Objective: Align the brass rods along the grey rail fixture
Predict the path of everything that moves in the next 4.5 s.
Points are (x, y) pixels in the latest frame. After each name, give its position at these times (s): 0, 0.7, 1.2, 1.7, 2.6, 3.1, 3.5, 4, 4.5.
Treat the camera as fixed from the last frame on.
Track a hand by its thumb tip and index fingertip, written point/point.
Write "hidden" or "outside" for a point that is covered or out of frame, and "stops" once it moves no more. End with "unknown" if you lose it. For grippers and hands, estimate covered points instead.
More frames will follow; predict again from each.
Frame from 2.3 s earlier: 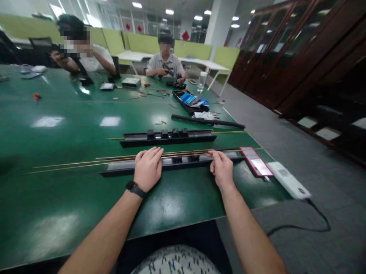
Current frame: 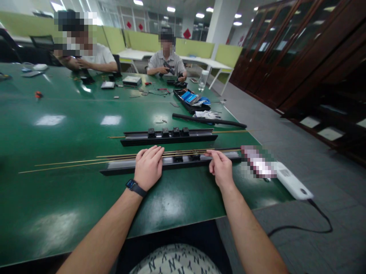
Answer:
long thin brass rod: (124, 160) (121, 160) (119, 160) (118, 160) (116, 160) (114, 160) stops

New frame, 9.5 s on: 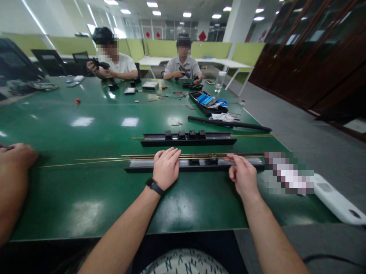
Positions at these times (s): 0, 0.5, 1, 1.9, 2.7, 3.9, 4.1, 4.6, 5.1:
long thin brass rod: (132, 160) (143, 159) (132, 160) stops

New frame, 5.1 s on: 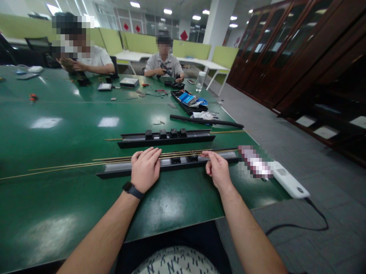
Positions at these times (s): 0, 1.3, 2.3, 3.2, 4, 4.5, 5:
long thin brass rod: (106, 164) (114, 162) (122, 161) (106, 163) (108, 164) (109, 165) (118, 163)
right hand: (209, 151)/(203, 153) (208, 152)/(203, 152) (212, 148)/(208, 151) (215, 148)/(209, 151) (215, 148)/(209, 151) (211, 150)/(205, 153) (219, 148)/(213, 151)

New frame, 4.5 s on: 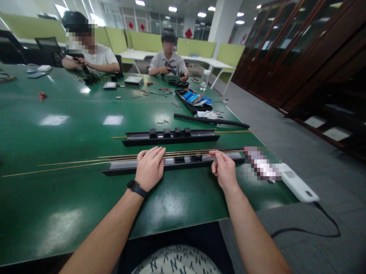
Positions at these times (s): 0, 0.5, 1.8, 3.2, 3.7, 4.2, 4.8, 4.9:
long thin brass rod: (114, 162) (123, 161) (130, 160) (134, 160) (137, 159) (135, 160) (137, 160) (139, 159)
right hand: (216, 150)/(210, 152) (224, 148)/(218, 151) (219, 149)/(212, 152) (217, 149)/(211, 152) (220, 149)/(214, 152) (214, 150)/(209, 153) (218, 148)/(212, 152) (220, 148)/(214, 151)

